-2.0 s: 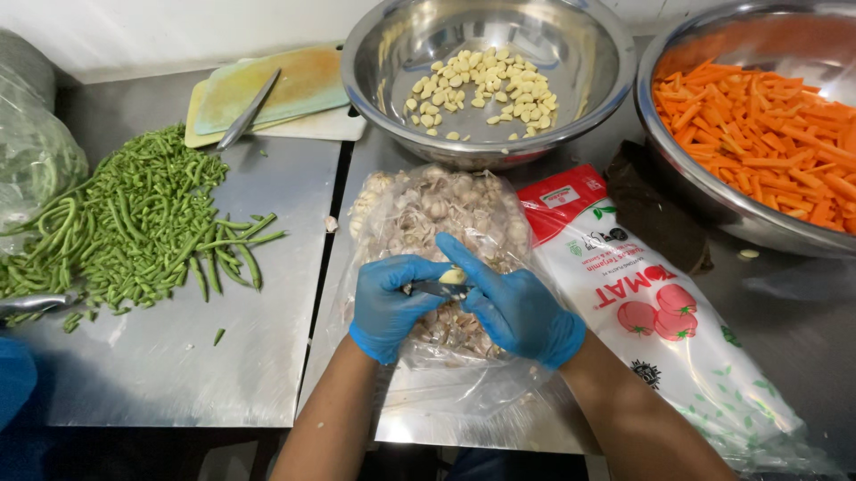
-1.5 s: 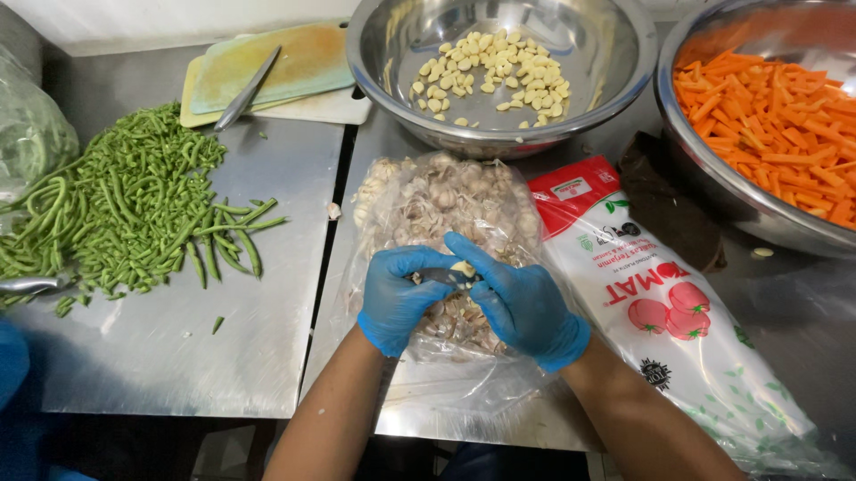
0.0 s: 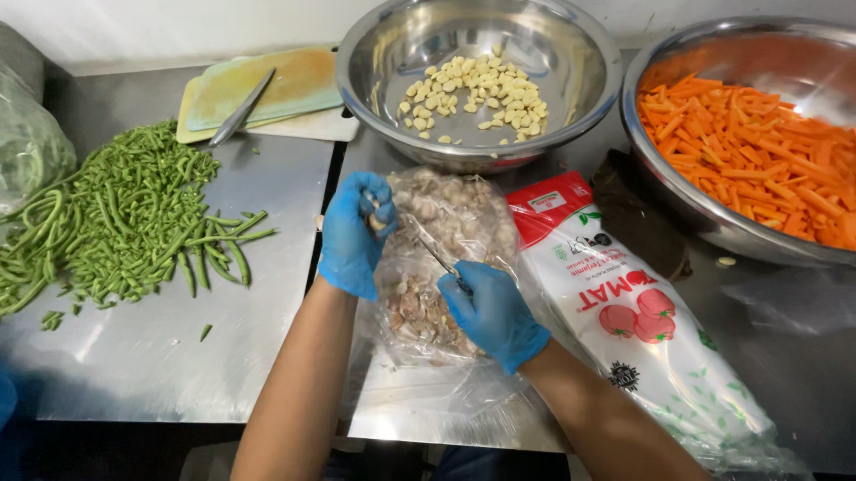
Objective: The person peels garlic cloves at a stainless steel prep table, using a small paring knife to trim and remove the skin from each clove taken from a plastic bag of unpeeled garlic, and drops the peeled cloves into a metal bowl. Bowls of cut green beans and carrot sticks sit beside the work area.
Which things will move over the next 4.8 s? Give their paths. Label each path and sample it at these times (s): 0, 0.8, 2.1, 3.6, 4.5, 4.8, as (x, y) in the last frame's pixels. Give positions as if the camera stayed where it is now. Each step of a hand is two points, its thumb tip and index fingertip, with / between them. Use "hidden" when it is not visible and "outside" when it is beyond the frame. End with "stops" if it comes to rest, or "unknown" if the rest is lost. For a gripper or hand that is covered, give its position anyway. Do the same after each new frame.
small paring knife: (448, 267) (476, 282) (511, 252) (465, 255) (477, 268) (495, 264)
garlic clove: (374, 218) (440, 267) (457, 257) (450, 252) (447, 347) (436, 319)
left hand: (365, 190)/(374, 190) (432, 256)/(460, 239) (463, 276)/(466, 238) (437, 252)/(440, 240) (446, 364)/(433, 347) (436, 331)/(432, 318)
right hand: (444, 280)/(457, 287) (457, 279)/(462, 247) (478, 257)/(476, 260) (471, 273)/(460, 227) (461, 277)/(469, 233) (472, 268)/(481, 225)

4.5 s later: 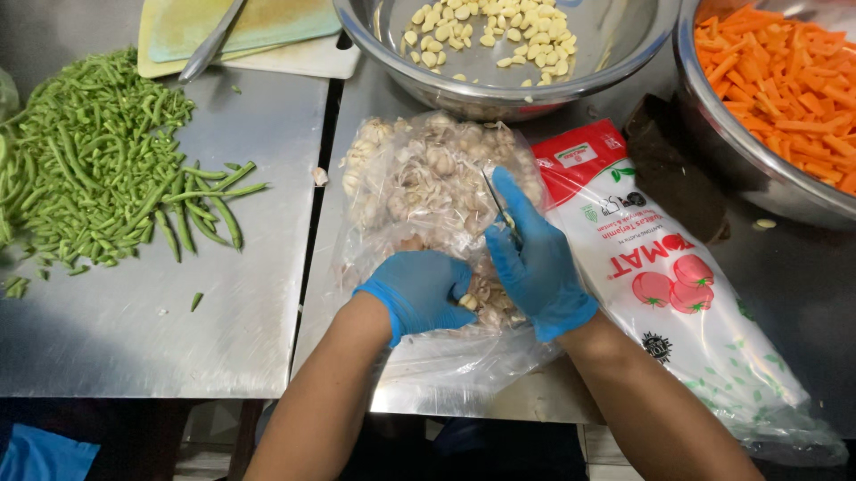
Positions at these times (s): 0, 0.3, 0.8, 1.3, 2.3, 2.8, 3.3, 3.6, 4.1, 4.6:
small paring knife: (507, 219) (527, 215) (513, 204) (536, 181) (477, 213) (471, 234) (483, 236) (476, 249) (477, 228) (497, 207)
garlic clove: (468, 302) (460, 273) (349, 154) hidden hidden hidden hidden hidden hidden hidden
garlic clove: hidden hidden hidden hidden (461, 213) (477, 236) (489, 240) (486, 250) (482, 230) (492, 216)
left hand: (467, 318)/(454, 302) (460, 285)/(455, 273) (403, 131)/(407, 98) (425, 183)/(444, 180) (448, 198)/(458, 209) (470, 212)/(469, 219) (483, 220)/(483, 229) (477, 211)/(481, 237) (468, 206)/(479, 212) (482, 219)/(481, 207)
right hand: (491, 229)/(497, 182) (503, 219)/(512, 173) (499, 210)/(500, 172) (525, 196)/(507, 188) (502, 233)/(488, 196) (484, 248)/(487, 214) (495, 252)/(498, 227) (497, 262)/(495, 233) (493, 244)/(494, 227) (506, 229)/(500, 229)

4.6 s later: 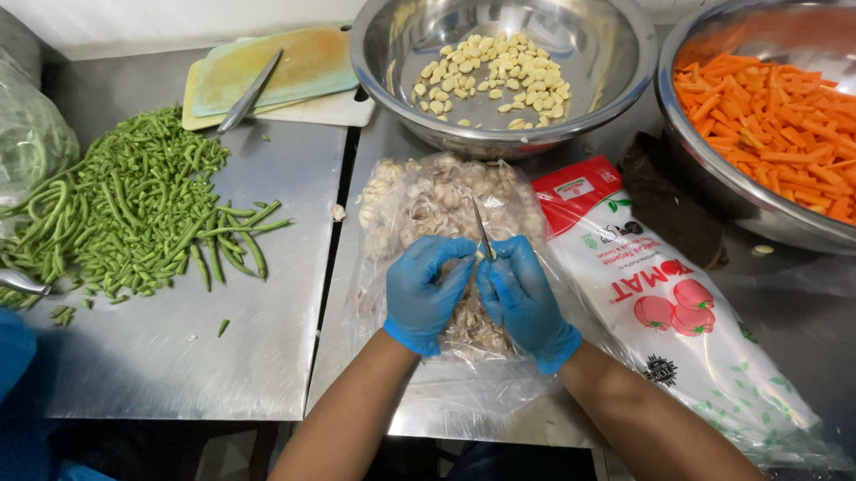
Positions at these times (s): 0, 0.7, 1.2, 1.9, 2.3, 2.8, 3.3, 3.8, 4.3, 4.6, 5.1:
small paring knife: (487, 246) (499, 262) (507, 255) (481, 254) (482, 251) (480, 253) (475, 251) (480, 245) (485, 243) (475, 243) (502, 242)
garlic clove: (479, 254) (478, 248) (461, 238) (470, 248) (466, 238) (467, 237) (468, 244) (462, 235) (469, 234) stops
left hand: (470, 257)/(468, 247) (477, 259)/(478, 243) (455, 238)/(467, 237) (460, 247)/(469, 250) (466, 247)/(470, 238) (463, 243)/(469, 244) (462, 244)/(469, 245) (456, 239)/(465, 232) (460, 236)/(467, 234) (460, 238)/(469, 231) (460, 235)/(463, 223)
right hand: (495, 266)/(491, 266) (504, 250)/(491, 260) (511, 246)/(490, 247) (491, 273)/(481, 227) (491, 270)/(476, 222) (491, 271)/(477, 222) (488, 271)/(477, 228) (489, 264)/(472, 223) (494, 261)/(478, 221) (490, 263)/(479, 211) (506, 252)/(492, 206)

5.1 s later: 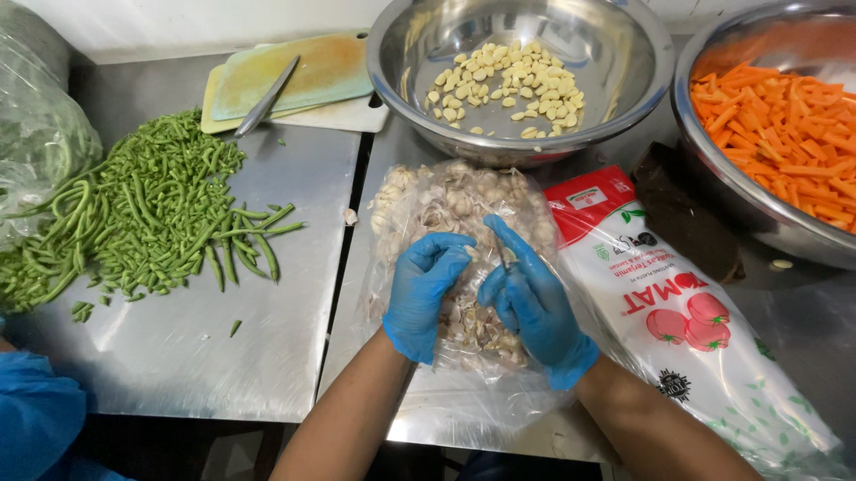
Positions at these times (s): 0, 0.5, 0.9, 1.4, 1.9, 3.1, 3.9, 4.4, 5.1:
small paring knife: (506, 265) (483, 274) (484, 266) (487, 262) (512, 269) (479, 275) (486, 261) (493, 261) (472, 297)
garlic clove: (471, 251) (473, 256) (472, 253) (474, 247) (466, 250) (466, 265) (414, 300) hidden hidden
left hand: (462, 255)/(466, 243) (461, 256)/(466, 251) (462, 258)/(463, 250) (466, 254)/(468, 241) (464, 256)/(467, 239) (465, 275)/(466, 266) (427, 289)/(417, 277) (481, 132)/(469, 131) (499, 258)/(470, 244)
right hand: (509, 275)/(496, 227) (496, 292)/(475, 243) (497, 288)/(478, 246) (493, 280)/(479, 238) (511, 265)/(500, 221) (492, 295)/(474, 249) (494, 276)/(473, 248) (489, 279)/(490, 234) (464, 315)/(465, 310)

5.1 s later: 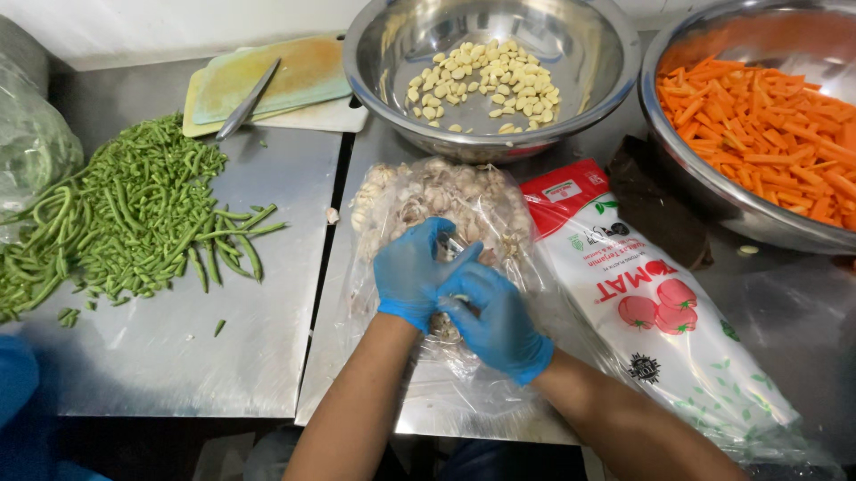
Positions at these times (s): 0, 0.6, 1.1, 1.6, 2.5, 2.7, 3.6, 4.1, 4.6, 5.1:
small paring knife: (452, 283) (467, 266) (466, 259) (499, 230) (452, 245) (446, 247) (464, 235) (466, 248) (453, 242) (468, 239)
garlic clove: hidden hidden (428, 206) (428, 207) (449, 240) (444, 243) (447, 232) (444, 227) stops
left hand: (478, 246)/(450, 233) (388, 227)/(381, 218) (427, 215)/(426, 201) (425, 217)/(426, 206) (446, 245)/(451, 230) (444, 248)/(448, 235) (440, 238)/(449, 223) (438, 234)/(448, 218) (441, 239)/(451, 216) (439, 232)/(448, 204)
right hand: (444, 301)/(445, 297) (476, 291)/(453, 269) (477, 281)/(470, 264) (499, 250)/(500, 238) (471, 266)/(461, 215) (471, 269)/(458, 219) (482, 261)/(462, 217) (478, 265)/(461, 217) (471, 269)/(460, 228) (482, 260)/(466, 227)

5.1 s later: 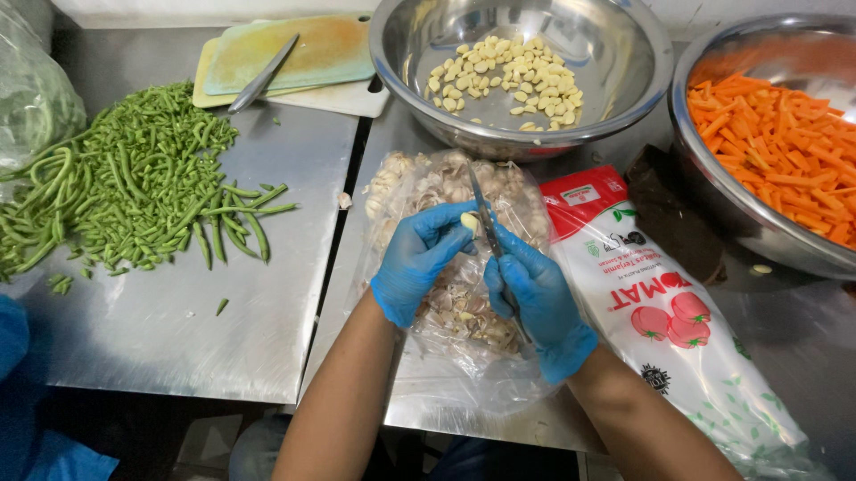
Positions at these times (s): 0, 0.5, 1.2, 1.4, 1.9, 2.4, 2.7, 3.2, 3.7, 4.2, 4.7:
small paring knife: (492, 240) (504, 233) (474, 268) (512, 245) (455, 306) (512, 239) (518, 229) (486, 272) (505, 237) (539, 237) (596, 210)
clear plastic bag of garlic: (459, 259) (459, 259) (459, 259) (459, 259) (445, 274) (441, 264) (443, 266) (447, 266) (436, 267) (439, 271) (453, 263)
garlic clove: (469, 222) (448, 207) hidden hidden hidden hidden hidden hidden hidden hidden hidden
left hand: (468, 233)/(479, 204) (439, 209)/(462, 194) (547, 52)/(508, 18) (426, 180)/(422, 178) (426, 345)/(409, 348) (482, 331)/(493, 317) (505, 307)/(506, 303) (415, 283)/(425, 274) (410, 301)/(419, 295) (500, 220)/(497, 205) (450, 291)/(454, 256)
right hand: (506, 263)/(491, 229) (510, 259)/(500, 219) (478, 278)/(468, 237) (510, 261)/(485, 257) (467, 310)/(469, 299) (505, 247)/(504, 243) (509, 236)/(509, 229) (483, 278)/(487, 271) (502, 273)/(511, 251) (511, 275)/(549, 250) (565, 219)/(589, 221)

